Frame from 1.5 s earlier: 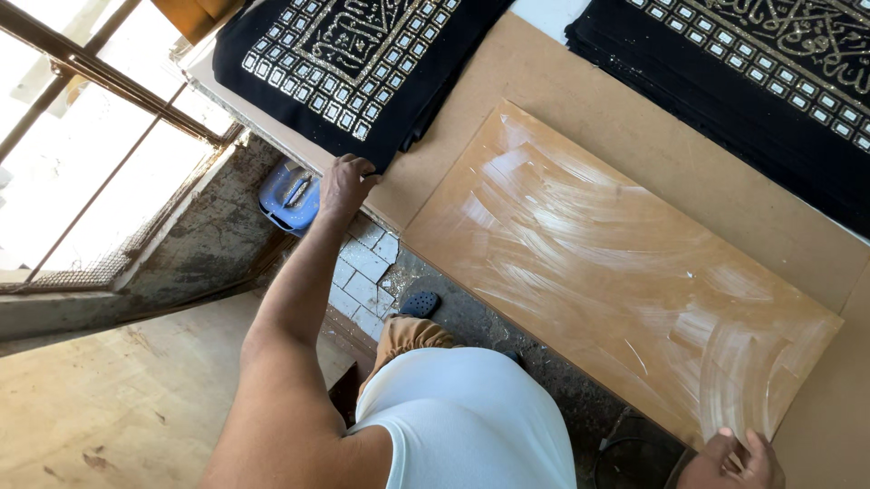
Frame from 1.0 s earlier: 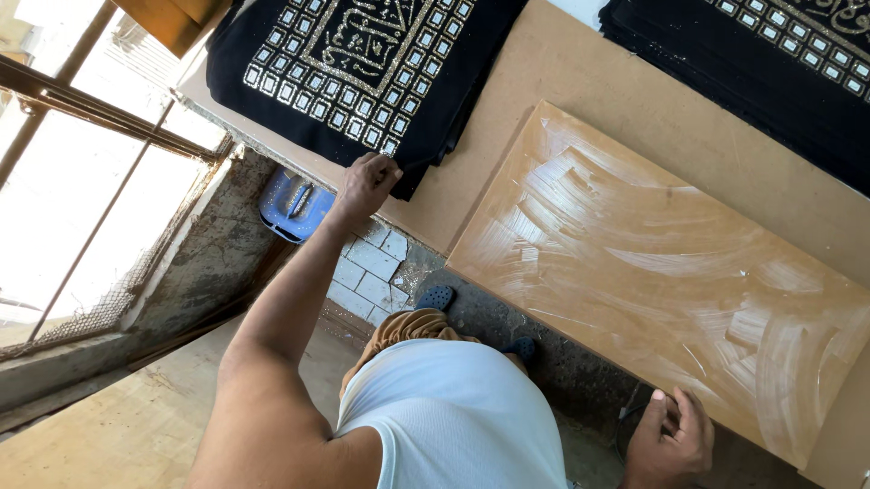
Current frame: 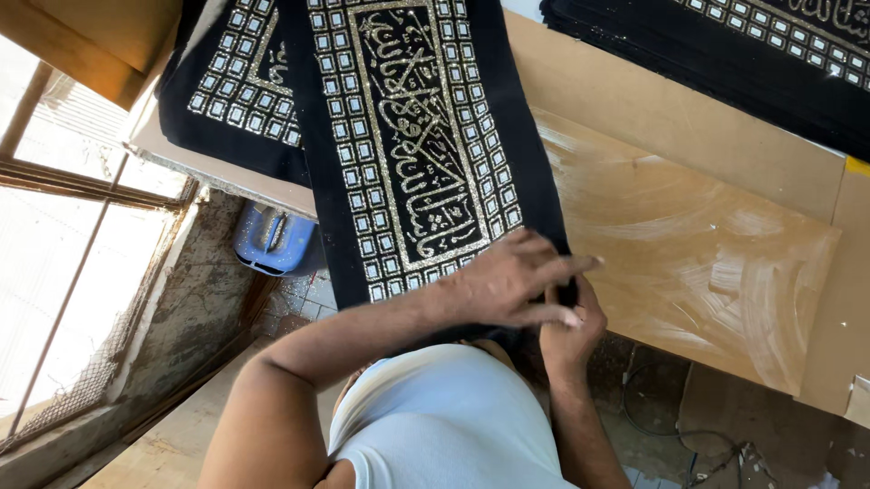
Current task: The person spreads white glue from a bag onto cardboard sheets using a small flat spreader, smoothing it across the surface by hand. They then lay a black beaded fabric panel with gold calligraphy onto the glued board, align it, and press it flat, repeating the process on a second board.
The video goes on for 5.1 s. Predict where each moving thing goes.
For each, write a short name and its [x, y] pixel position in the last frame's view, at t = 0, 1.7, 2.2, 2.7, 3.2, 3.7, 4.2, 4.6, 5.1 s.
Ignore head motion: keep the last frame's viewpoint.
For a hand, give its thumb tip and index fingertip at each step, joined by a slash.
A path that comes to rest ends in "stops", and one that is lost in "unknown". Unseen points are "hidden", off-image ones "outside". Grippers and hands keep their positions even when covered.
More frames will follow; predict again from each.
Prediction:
black beaded fabric panel with gold calligraphy: [412, 133] [605, 380] [618, 407] [643, 361] [669, 281] [641, 259] [654, 256] [673, 246] [651, 247]
right hand: [547, 281]/[569, 258] outside outside outside outside [847, 234]/[850, 240] outside outside outside

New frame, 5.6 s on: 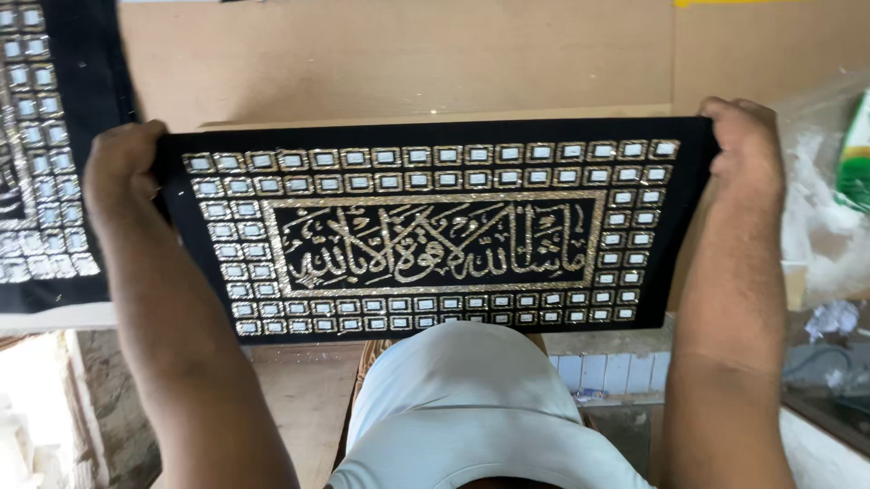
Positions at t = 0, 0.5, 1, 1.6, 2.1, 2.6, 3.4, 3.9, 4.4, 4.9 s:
black beaded fabric panel with gold calligraphy: [434, 244] [433, 246] [429, 248] [426, 248] [434, 246] [438, 243] [438, 248] [476, 243] [467, 241] [457, 235]
left hand: [159, 128]/[159, 137] [163, 123]/[158, 143] [152, 120]/[140, 138] [154, 147]/[161, 156] [164, 184]/[175, 172] [160, 165]/[158, 177] [659, 142]/[646, 102] [672, 139]/[673, 119] [677, 135]/[675, 117] [665, 137]/[668, 116]
right hand: [701, 108]/[711, 113] [710, 107]/[719, 123] [713, 104]/[716, 121] [700, 141]/[692, 159] [688, 168]/[674, 159] [691, 165]/[683, 167] [645, 333]/[652, 331] [648, 333]/[657, 335] [648, 333]/[650, 335] [637, 328]/[630, 329]

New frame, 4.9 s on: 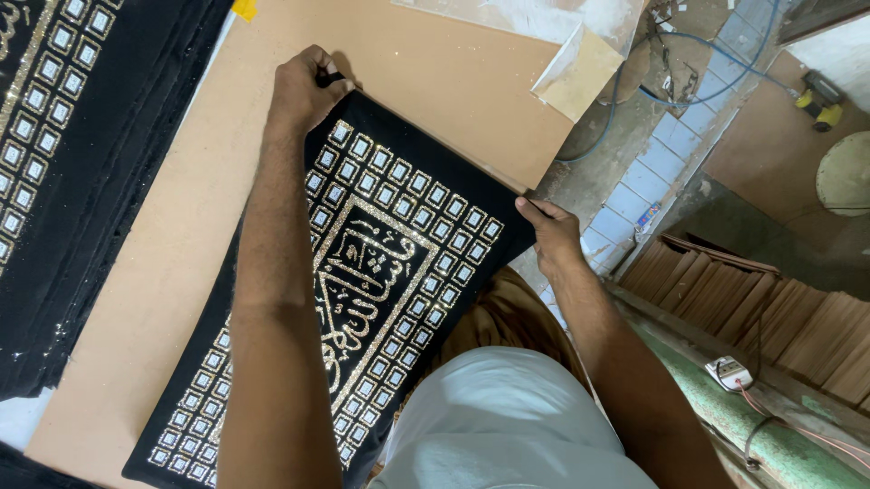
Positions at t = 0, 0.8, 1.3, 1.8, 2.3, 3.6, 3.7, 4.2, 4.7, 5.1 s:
black beaded fabric panel with gold calligraphy: [321, 315] [307, 347] [312, 341] [319, 332] [315, 333] [311, 349] [316, 347] stops
left hand: [353, 86]/[334, 74] [419, 341]/[353, 328] [434, 350]/[364, 335] [327, 455]/outside outside [173, 422]/[126, 456] [181, 403]/[138, 436] [211, 402]/[154, 408] [175, 445]/[132, 462] outside
right hand: [520, 202]/[522, 204] [477, 256]/[453, 218] [494, 247]/[454, 225] [479, 252]/[450, 226] [486, 272]/[448, 219] [328, 162]/[325, 88] [312, 189]/[309, 114] [315, 230]/[287, 161] [338, 145]/[344, 70] [476, 225]/[490, 162]

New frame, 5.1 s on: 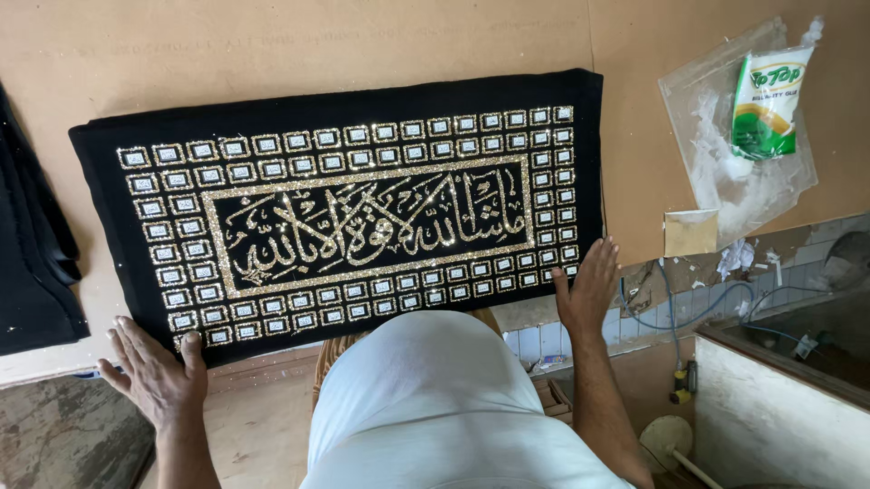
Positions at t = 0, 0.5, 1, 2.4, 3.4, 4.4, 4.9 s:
black beaded fabric panel with gold calligraphy: [374, 224] [376, 225] [402, 288] outside outside outside outside
left hand: [189, 329]/[118, 318] [319, 309]/[259, 274] [365, 358]/[298, 376] outside outside outside [573, 138]/[560, 93]
right hand: [553, 264]/[600, 236] [501, 289]/[532, 234] [534, 325]/[530, 298] [596, 300]/[628, 282] [586, 298]/[609, 286] [591, 348]/[606, 339] [593, 354]/[611, 347]

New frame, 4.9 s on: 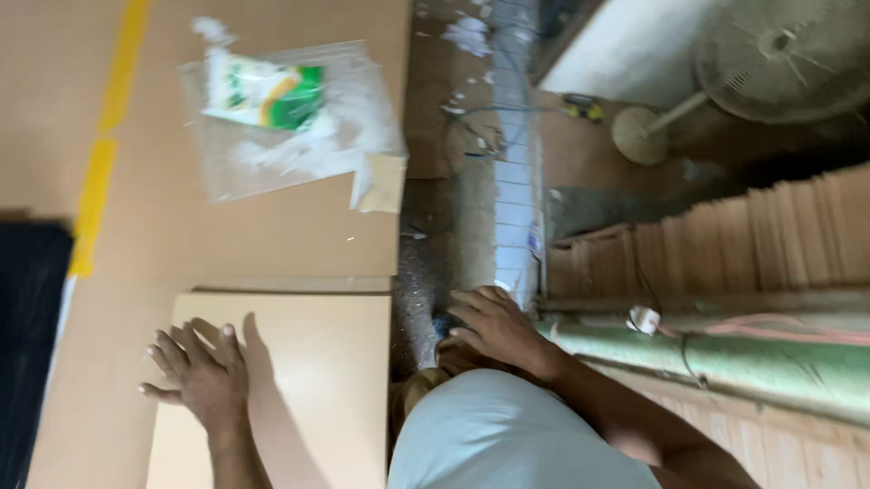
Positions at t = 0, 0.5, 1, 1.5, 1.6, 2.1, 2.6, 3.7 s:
left hand: [224, 330]/[180, 327] [378, 287]/[353, 278] [466, 227]/[453, 215] [542, 156]/[541, 145] [551, 160]/[549, 150] [512, 212]/[516, 197] [485, 245]/[477, 226] [371, 456]/[295, 481]
right hand: [456, 336]/[455, 312] [525, 260]/[528, 237] [601, 178]/[611, 158] [581, 275]/[590, 275] [578, 293]/[586, 298] [640, 311]/[643, 313] [632, 307]/[634, 313] [467, 276]/[464, 252]

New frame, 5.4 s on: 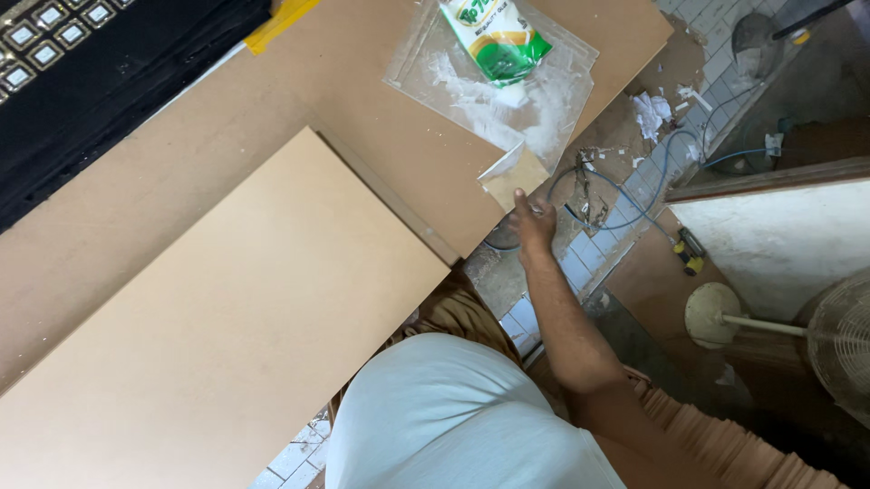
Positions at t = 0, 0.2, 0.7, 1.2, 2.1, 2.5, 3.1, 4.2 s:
plain tan cardboard sheet: [204, 340] [204, 340] [204, 340] [204, 340] [240, 306] [260, 308] [258, 309] [238, 331]
small flat glue spreader: [515, 178] [518, 178] [538, 101] [518, 115] [323, 361] outside outside [423, 329]
right hand: [514, 191]/[535, 194] [516, 186]/[524, 184] [561, 119]/[556, 101] [537, 125]/[526, 110] [335, 383]/[330, 374] outside outside [422, 354]/[422, 341]

